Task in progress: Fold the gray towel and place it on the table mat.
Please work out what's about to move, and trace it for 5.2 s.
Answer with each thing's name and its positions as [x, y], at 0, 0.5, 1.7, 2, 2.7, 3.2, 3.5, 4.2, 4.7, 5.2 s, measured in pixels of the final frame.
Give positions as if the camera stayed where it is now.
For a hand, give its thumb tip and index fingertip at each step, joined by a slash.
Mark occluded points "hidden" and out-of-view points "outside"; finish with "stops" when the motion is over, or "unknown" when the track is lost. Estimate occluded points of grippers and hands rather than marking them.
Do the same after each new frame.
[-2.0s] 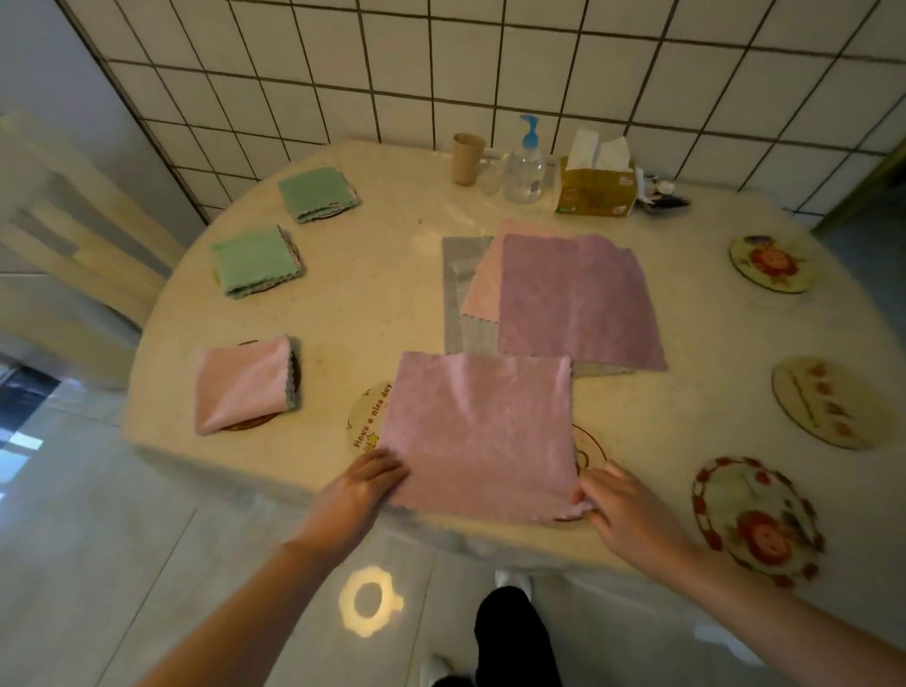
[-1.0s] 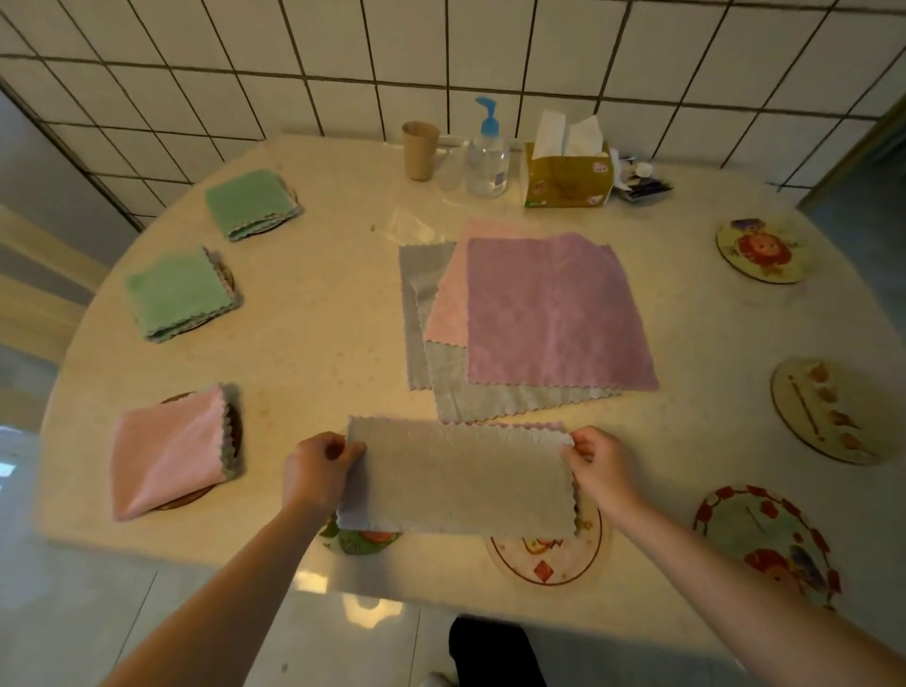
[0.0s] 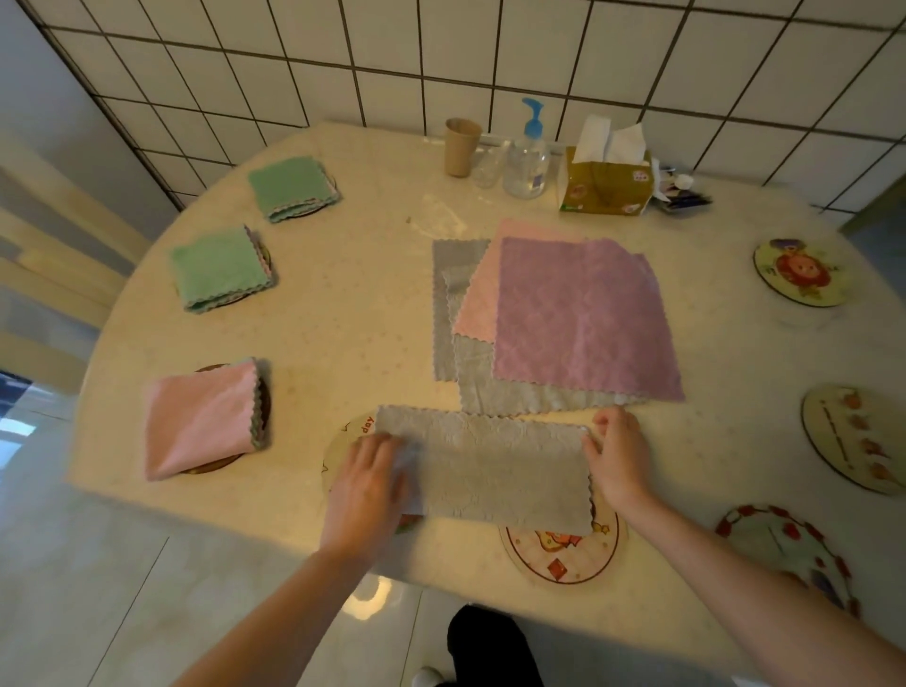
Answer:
gray and mauve towel: [486, 469] [479, 466] [492, 520] [482, 514] [451, 491] [452, 492] [455, 493] [396, 470] [395, 472] [384, 465]
left hand: [406, 470]/[406, 443] [423, 559]/[436, 514] [552, 595]/[544, 543] [489, 555]/[498, 531] [461, 526]/[432, 531] [463, 542]/[426, 549] [472, 547]/[448, 546] [370, 522]/[345, 515] [364, 518]/[307, 454] [400, 441]/[381, 412]
right hand: [586, 434]/[593, 428] [599, 597]/[545, 537] [576, 501]/[527, 507] [566, 508]/[529, 500] [460, 450]/[473, 445] [424, 447]/[417, 413] [429, 451]/[442, 438] [377, 410]/[379, 401] [385, 395]/[389, 387] [505, 387]/[501, 384]

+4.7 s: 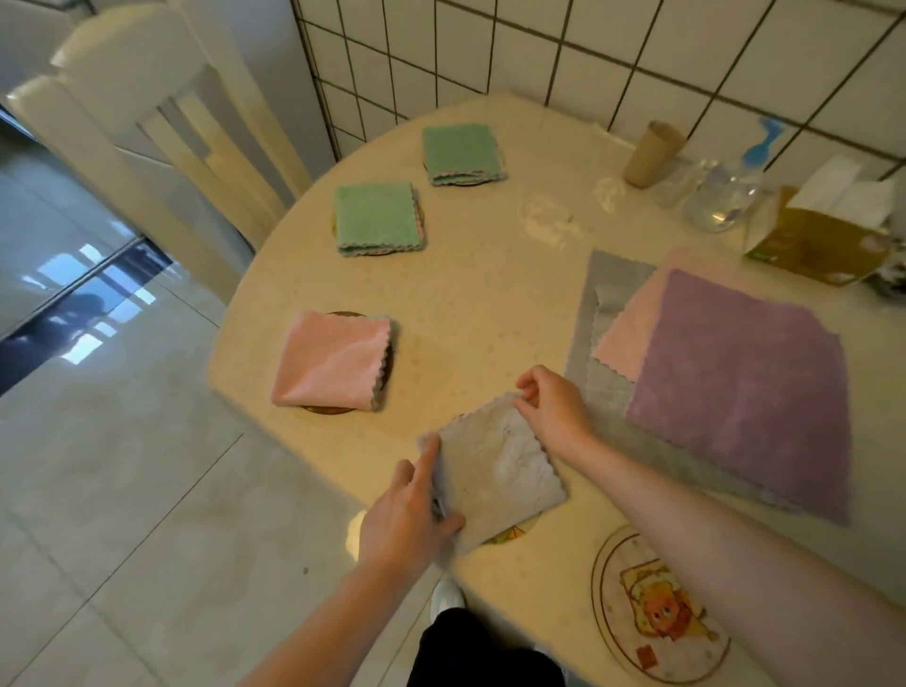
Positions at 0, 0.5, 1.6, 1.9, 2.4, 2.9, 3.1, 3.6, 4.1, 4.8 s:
gray and mauve towel: [494, 472] [491, 462] [475, 457] stops
gray and mauve towel: [745, 387] [745, 387] [740, 340] [761, 334] [737, 456] [733, 637] [732, 622] [708, 588] [706, 582] [713, 579]
left hand: [466, 512]/[429, 428] [530, 453]/[515, 414] [688, 378]/[692, 370] [713, 345]/[727, 330] [687, 522]/[703, 500] outside outside/[682, 682] [662, 522]/[646, 520] [656, 502]/[638, 499] outside/[707, 641]
right hand: [515, 394]/[520, 387] [648, 433]/[647, 429] [875, 422]/[856, 396] outside outside/[901, 572] outside outside outside/[896, 630] [886, 604]/[883, 607] outside

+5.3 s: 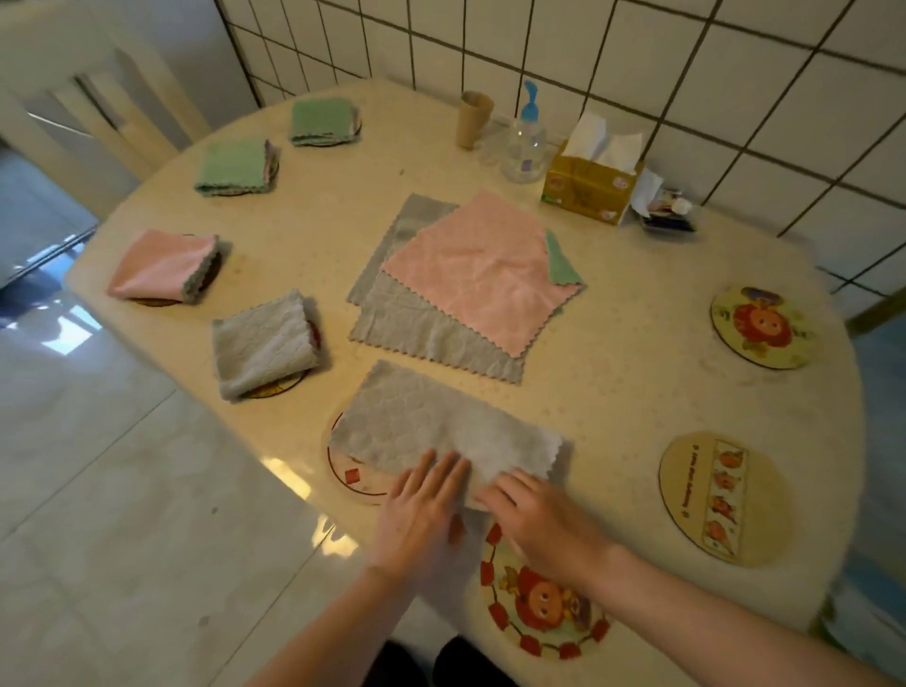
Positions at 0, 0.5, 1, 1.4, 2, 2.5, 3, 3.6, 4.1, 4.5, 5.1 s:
gray and mauve towel: [446, 432] [455, 478] [412, 432] [407, 435] [408, 435] [408, 431] [383, 459] [379, 447] stops
green and pink towel: [484, 272] [484, 272] [484, 272] [484, 272] [484, 272] [484, 272] [484, 272] [484, 272] [468, 243] [483, 216] [543, 153]
left hand: [467, 516]/[466, 469] [461, 561]/[466, 535] [389, 457]/[402, 462] [377, 457]/[386, 463] [379, 464]/[361, 463] [373, 431]/[366, 428] [335, 458]/[324, 461] [323, 396]/[338, 363] [425, 327]/[449, 293] [446, 312]/[465, 288] [465, 148]/[483, 134]
right hand: [507, 515]/[479, 505] [539, 474]/[490, 461] [467, 419]/[474, 423] [444, 411]/[468, 416] [429, 403]/[452, 378] [426, 399]/[436, 409] [425, 431]/[429, 421] [470, 420]/[462, 405] [488, 357]/[500, 345] [500, 298]/[503, 297] [640, 136]/[637, 145]

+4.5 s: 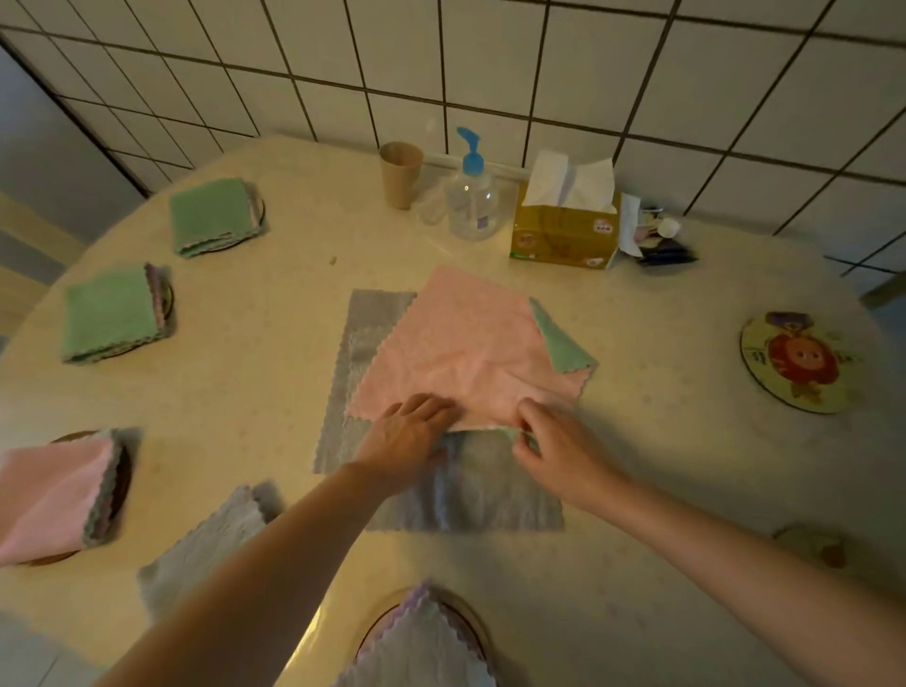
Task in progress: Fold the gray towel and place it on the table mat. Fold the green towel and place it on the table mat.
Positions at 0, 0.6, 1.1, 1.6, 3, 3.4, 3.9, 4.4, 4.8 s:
green and pink towel: [474, 354] [542, 276] [633, 529] [661, 666] [642, 596] [648, 596] [651, 600] [672, 625] outside
left hand: [447, 450]/[460, 409] [427, 274]/[445, 245] [535, 615]/[560, 575] outside [544, 540]/[534, 542] outside/[700, 672] outside/[608, 642] outside/[727, 627] outside
right hand: [516, 437]/[521, 437] [674, 232]/[666, 237] outside outside [785, 563]/[791, 573] outside outside outside outside

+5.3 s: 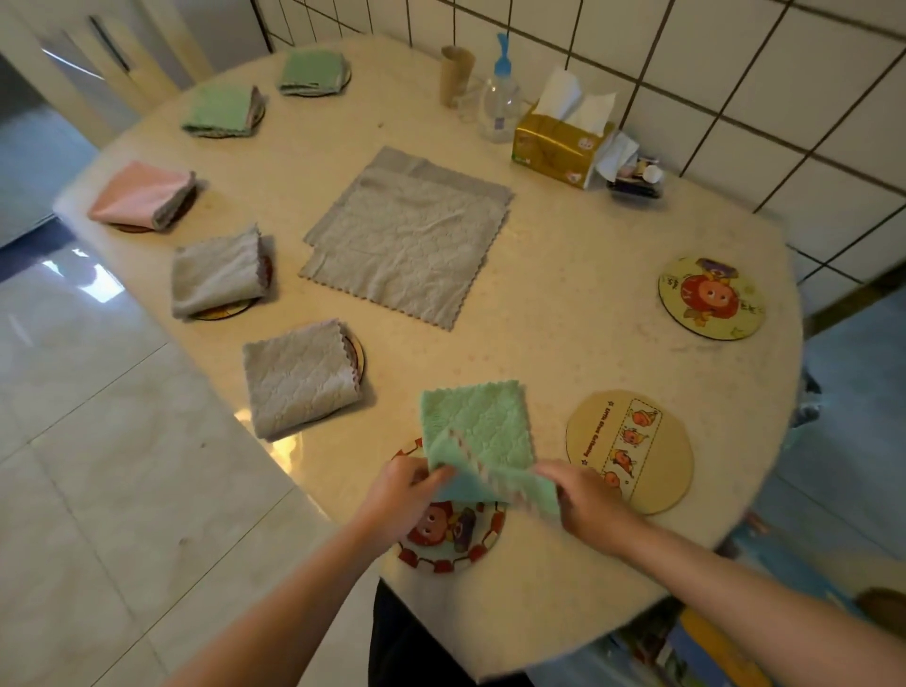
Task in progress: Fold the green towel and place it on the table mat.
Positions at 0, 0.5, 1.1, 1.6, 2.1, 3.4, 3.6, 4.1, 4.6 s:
green and pink towel: [481, 446] [481, 439] [475, 435] [476, 435] [446, 484] [468, 481] stops
pink and gray towel: [408, 244] [408, 244] [408, 244] [408, 244] [408, 244] [408, 247] [407, 247] [415, 211] [503, 174]
left hand: [454, 468]/[444, 494] [444, 438]/[440, 440] [428, 405]/[407, 403] [435, 400]/[422, 395] [396, 462]/[387, 444] [365, 305]/[387, 288] [366, 302]/[387, 290] [333, 220]/[346, 216] [393, 171]/[411, 140]
right hand: [522, 494]/[517, 491] [517, 412]/[519, 408] [512, 387]/[531, 393] [491, 441]/[529, 416] [486, 488]/[493, 466] [436, 341]/[435, 322] [449, 340]/[432, 318] [460, 207]/[460, 204] [559, 165]/[556, 159]

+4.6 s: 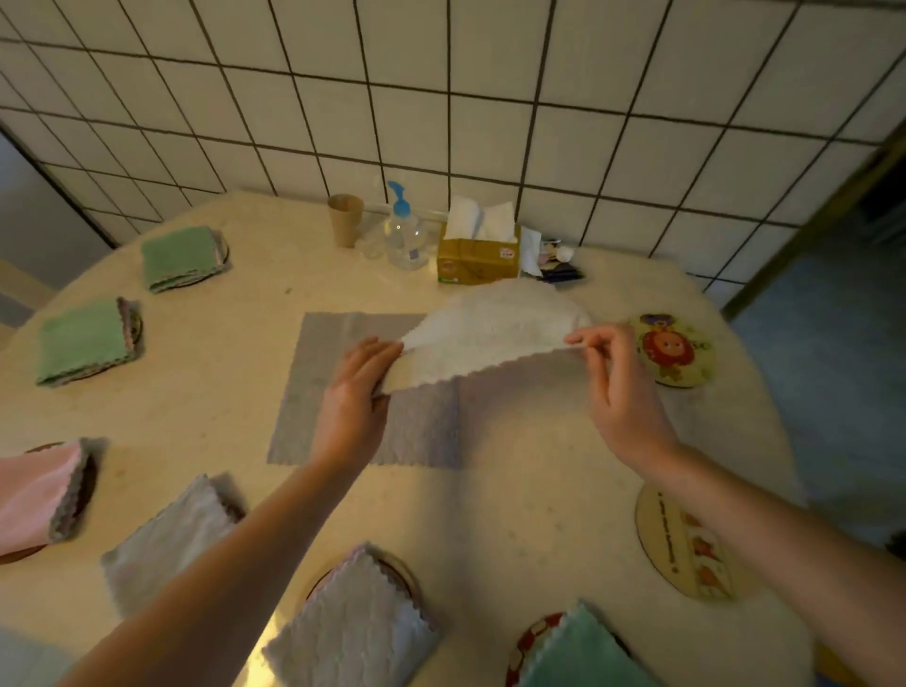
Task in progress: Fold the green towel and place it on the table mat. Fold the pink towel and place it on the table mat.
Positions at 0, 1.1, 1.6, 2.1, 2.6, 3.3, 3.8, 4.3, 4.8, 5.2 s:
pink and gray towel: [488, 333] [546, 448] [541, 444] [542, 442] [541, 446] [545, 481] [541, 573] [506, 514] stops
left hand: [390, 382]/[397, 344] [456, 410]/[458, 421] [457, 405]/[459, 409] [517, 530]/[535, 483] [478, 512]/[472, 484] [566, 555]/[572, 502] [523, 631]/[529, 575] [473, 509]/[480, 546] [465, 523]/[476, 546] [458, 522]/[446, 468]
right hand: [589, 347]/[579, 339] [637, 438]/[631, 438] [625, 428]/[627, 433] [631, 550]/[580, 498] [632, 521]/[583, 482] [597, 556]/[572, 531] [635, 568]/[565, 549] [542, 507]/[548, 519] [530, 488]/[539, 494] [533, 511]/[566, 501]

